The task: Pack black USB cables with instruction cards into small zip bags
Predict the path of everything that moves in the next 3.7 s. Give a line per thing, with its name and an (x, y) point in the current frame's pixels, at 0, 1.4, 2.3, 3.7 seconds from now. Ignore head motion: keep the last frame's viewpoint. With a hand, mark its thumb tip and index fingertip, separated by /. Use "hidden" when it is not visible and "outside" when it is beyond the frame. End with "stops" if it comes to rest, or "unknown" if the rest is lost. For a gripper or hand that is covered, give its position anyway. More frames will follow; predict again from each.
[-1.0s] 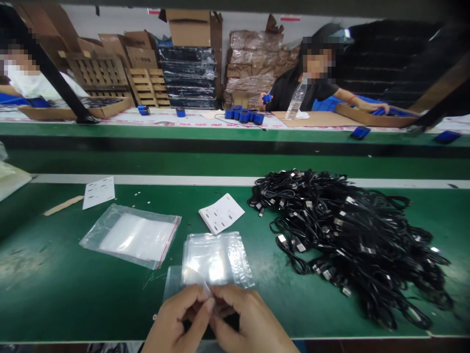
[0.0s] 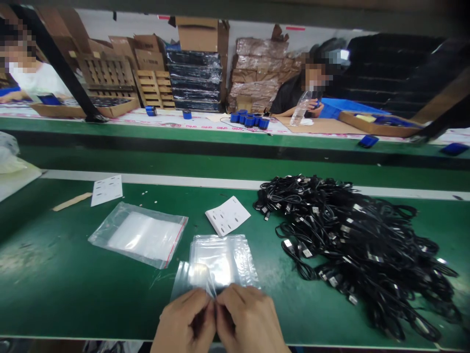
white instruction card: (228, 215) (221, 217) (208, 304) (224, 309)
left hand: (209, 300)/(200, 329) (205, 296)/(198, 325) (184, 280)/(184, 304) (206, 302)/(213, 305)
right hand: (224, 304)/(218, 312) (212, 221)/(218, 202) (213, 310)/(207, 298) (231, 311)/(219, 305)

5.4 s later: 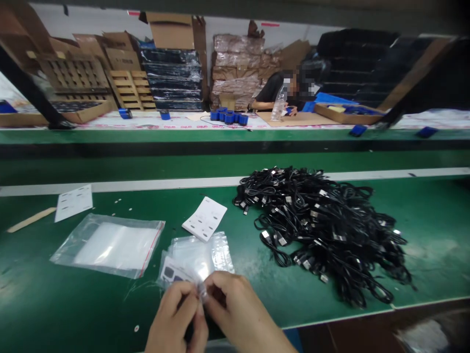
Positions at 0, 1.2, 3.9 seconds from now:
small clear zip bag: (180, 277) (183, 275) (189, 312)
white instruction card: (178, 276) (181, 272) (186, 313)
coiled black USB cable: (275, 248) (223, 291) (192, 311)
left hand: (195, 304)/(204, 312) (197, 291)/(203, 299) (202, 309)/(193, 307)
right hand: (210, 298)/(202, 301) (215, 291)/(215, 280) (213, 302)/(207, 277)

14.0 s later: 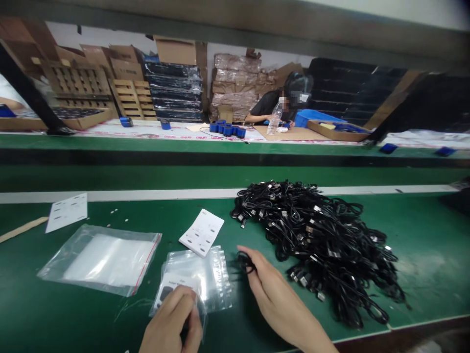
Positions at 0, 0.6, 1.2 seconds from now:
coiled black USB cable: (246, 263) (201, 309) (195, 307)
right hand: (249, 271)/(239, 250) (206, 306)/(194, 306) (211, 309)/(189, 309)

